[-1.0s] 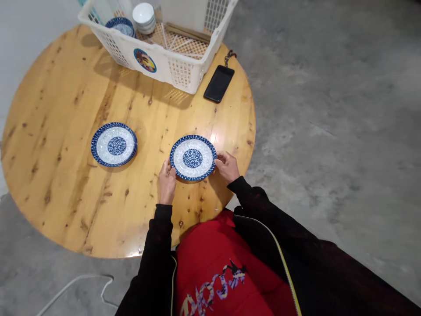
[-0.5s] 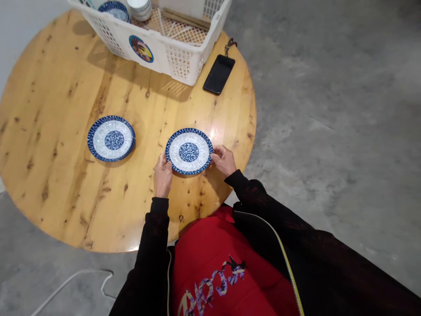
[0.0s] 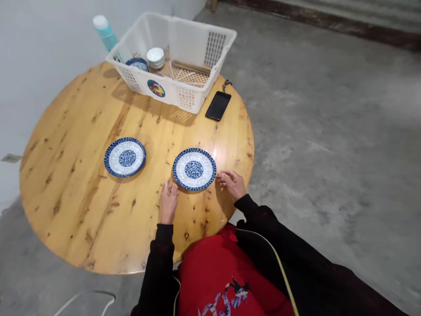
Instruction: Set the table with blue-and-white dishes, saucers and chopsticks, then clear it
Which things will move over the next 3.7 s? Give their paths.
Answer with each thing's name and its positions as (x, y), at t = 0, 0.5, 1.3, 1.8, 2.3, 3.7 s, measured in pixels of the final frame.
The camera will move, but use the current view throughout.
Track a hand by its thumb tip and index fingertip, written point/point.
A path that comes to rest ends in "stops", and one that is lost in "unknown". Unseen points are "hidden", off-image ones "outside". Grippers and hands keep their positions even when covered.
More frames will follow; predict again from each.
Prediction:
left hand: (176, 183)/(171, 177) (176, 197)/(177, 191) (217, 267)/(210, 253) (238, 303)/(227, 281) outside (131, 274)/(135, 259)
right hand: (220, 173)/(220, 174) (240, 216)/(239, 215) (268, 244)/(265, 239) (267, 260)/(260, 251) (220, 283)/(218, 277) (200, 182)/(199, 188)

